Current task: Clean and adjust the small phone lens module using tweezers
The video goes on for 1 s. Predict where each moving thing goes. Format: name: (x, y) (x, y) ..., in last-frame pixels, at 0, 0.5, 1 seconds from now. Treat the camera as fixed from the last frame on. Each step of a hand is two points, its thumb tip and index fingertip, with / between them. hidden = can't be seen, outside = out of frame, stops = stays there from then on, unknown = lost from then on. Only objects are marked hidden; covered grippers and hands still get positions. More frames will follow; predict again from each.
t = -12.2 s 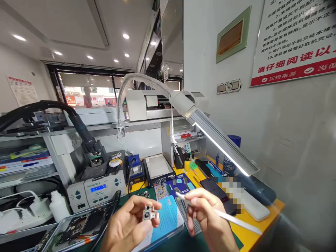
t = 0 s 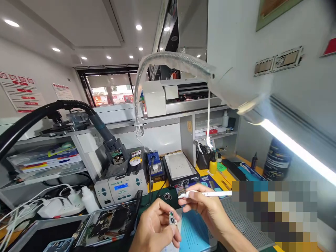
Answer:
small phone camera lens module: (173, 220) (179, 223) (168, 211)
slim silver blade tool: (205, 194) (208, 200) (212, 198)
left hand: (180, 226)/(174, 219) (178, 221)/(179, 216) (168, 209)/(173, 207)
right hand: (189, 192)/(187, 194) (191, 195)/(189, 195) (196, 190)/(193, 187)

